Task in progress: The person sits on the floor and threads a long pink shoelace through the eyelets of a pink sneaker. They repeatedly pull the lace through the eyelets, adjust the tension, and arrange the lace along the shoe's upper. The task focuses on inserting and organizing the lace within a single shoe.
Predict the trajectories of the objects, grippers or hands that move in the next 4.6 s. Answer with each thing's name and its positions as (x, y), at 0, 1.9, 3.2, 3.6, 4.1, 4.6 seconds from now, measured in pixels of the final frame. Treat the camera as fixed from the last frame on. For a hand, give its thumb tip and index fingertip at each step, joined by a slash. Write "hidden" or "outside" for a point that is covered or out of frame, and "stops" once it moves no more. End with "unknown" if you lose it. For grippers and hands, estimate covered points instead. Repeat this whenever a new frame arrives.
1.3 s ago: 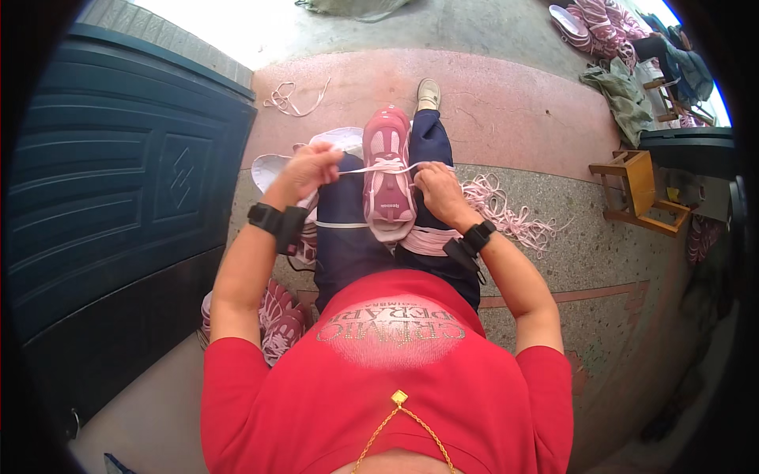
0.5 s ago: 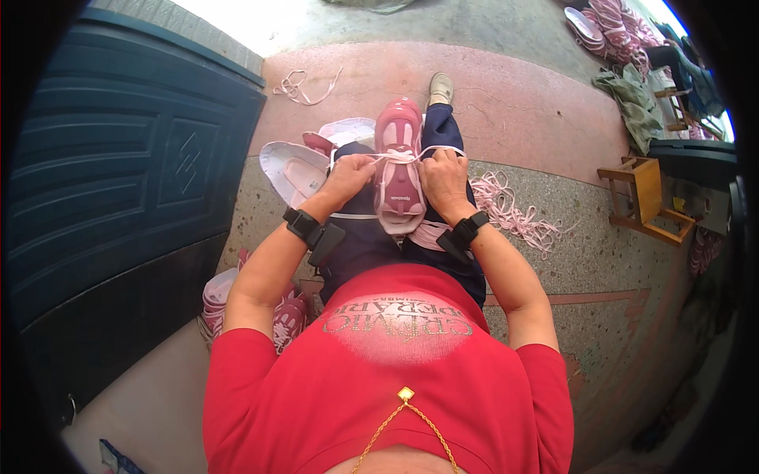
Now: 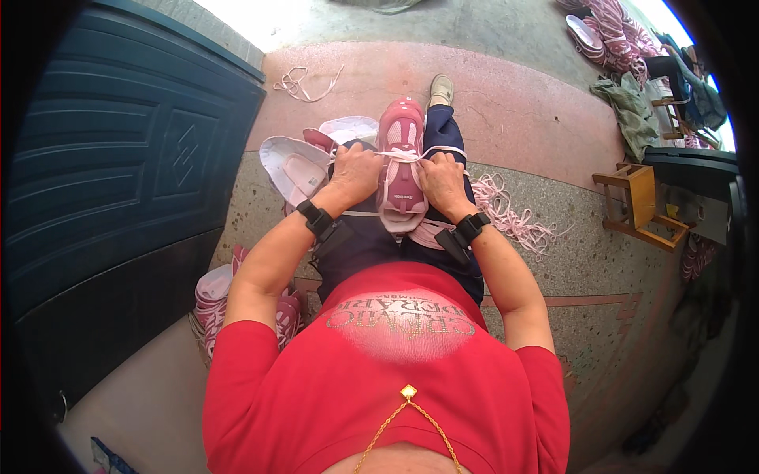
left hand: (380, 168)/(373, 168) (377, 154)/(374, 147) (257, 56)/(252, 73) (266, 117)/(268, 116) (376, 162)/(374, 168) (376, 167)/(372, 168)
right hand: (419, 169)/(422, 164) (592, 110)/(581, 91) (724, 163)/(723, 155) (455, 172)/(451, 179) (424, 170)/(424, 171) (423, 168)/(428, 167)

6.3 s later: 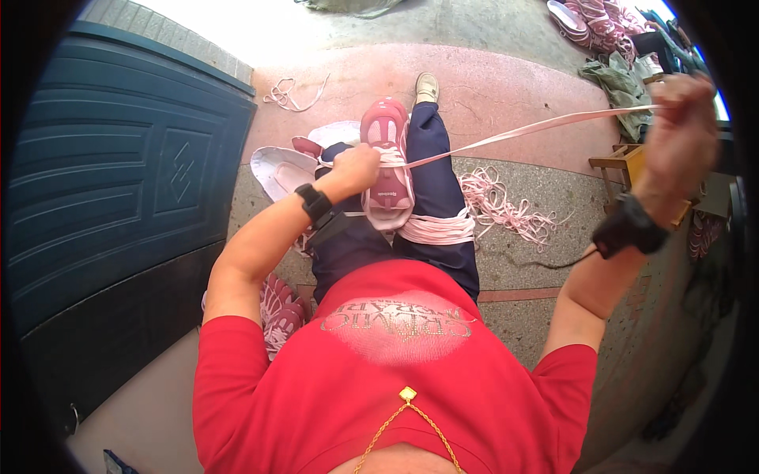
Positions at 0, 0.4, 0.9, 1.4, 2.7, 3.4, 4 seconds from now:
left hand: (376, 166)/(373, 164) (369, 157)/(370, 155) (361, 160)/(361, 147) (375, 169)/(376, 167) (383, 168)/(379, 173) (274, 133)/(277, 130) (295, 149)/(301, 151)

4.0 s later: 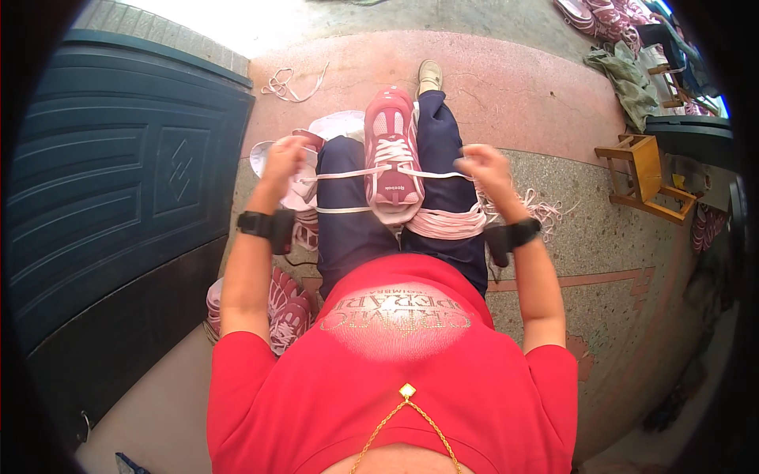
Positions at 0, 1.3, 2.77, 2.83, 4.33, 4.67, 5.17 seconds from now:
left hand: (301, 140)/(306, 142) (389, 161)/(390, 156) (379, 158)/(365, 160) (383, 161)/(369, 164) (367, 165)/(368, 166) (362, 170)/(361, 173) (370, 165)/(365, 169)
right hand: (468, 162)/(468, 151) (399, 155)/(392, 147) (442, 159)/(440, 149) (446, 158)/(444, 146) (454, 169)/(455, 165) (414, 166)/(423, 168) (453, 177)/(448, 166)

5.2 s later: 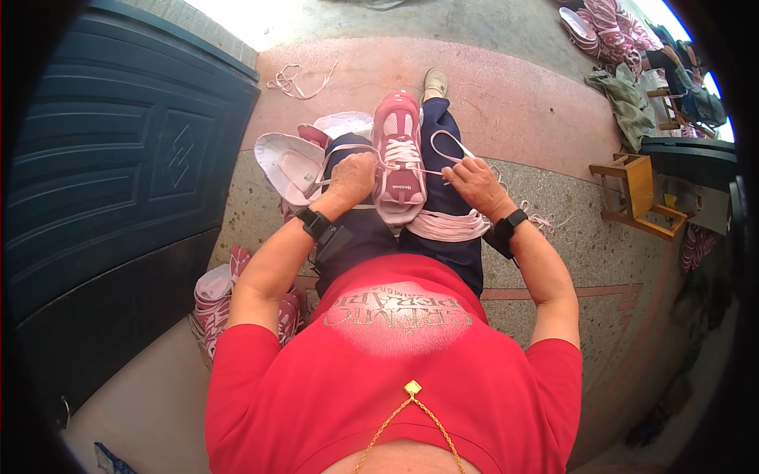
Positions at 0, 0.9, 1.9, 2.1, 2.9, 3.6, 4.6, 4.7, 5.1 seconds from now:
left hand: (375, 164)/(369, 168) (381, 161)/(373, 163) (393, 161)/(391, 155) (386, 146)/(379, 146) (391, 162)/(385, 154) (143, 108)/(148, 106) (371, 168)/(367, 170) stops
right hand: (456, 181)/(451, 170) (421, 173)/(434, 180) (509, 194)/(516, 178) (436, 167)/(435, 162) (458, 179)/(451, 172) (619, 218)/(621, 207) (429, 167)/(432, 166) (429, 166)/(432, 165) (422, 166)/(425, 166)

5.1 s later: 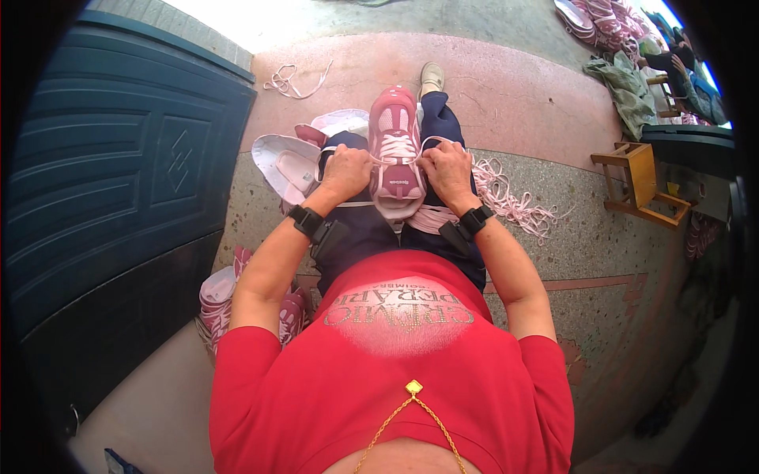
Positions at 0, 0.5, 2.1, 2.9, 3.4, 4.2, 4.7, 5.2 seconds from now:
left hand: (369, 163)/(362, 167) (382, 173)/(371, 171) (370, 154)/(374, 139) (367, 155)/(363, 155) (347, 90)/(360, 99) (370, 166)/(374, 172) (364, 171)/(365, 172) (377, 172)/(369, 166)
right hand: (420, 161)/(424, 160) (419, 171)/(425, 168) (492, 111)/(495, 126) (455, 120)/(459, 144) (618, 70)/(605, 67) (430, 168)/(431, 164) (422, 168)/(422, 163) (420, 171)/(430, 170)

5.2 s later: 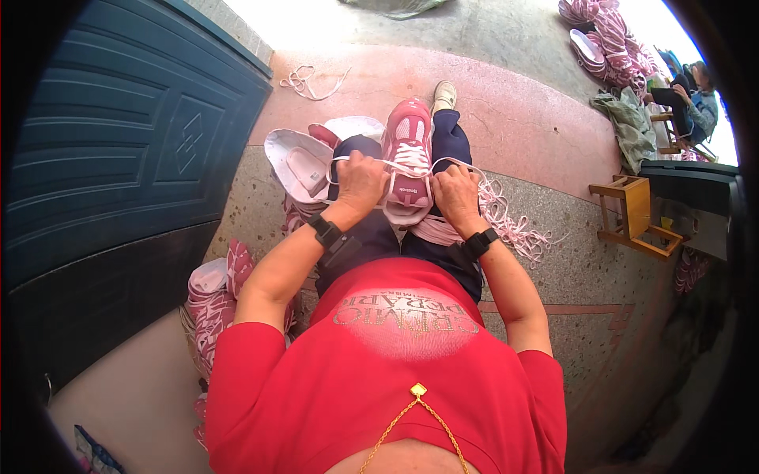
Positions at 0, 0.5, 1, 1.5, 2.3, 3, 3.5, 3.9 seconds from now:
left hand: (388, 178)/(381, 172) (408, 180)/(408, 169) (426, 158)/(422, 155) (379, 157)/(386, 145) (405, 166)/(410, 156) (316, 113)/(324, 116) (376, 177)/(380, 168) (376, 179)/(377, 167)
right hand: (429, 182)/(438, 183) (434, 184)/(433, 178) (438, 176)/(434, 170) (453, 146)/(446, 148) (568, 167)/(552, 163) (464, 175)/(459, 174) (434, 185)/(433, 185) (436, 186)/(432, 174)

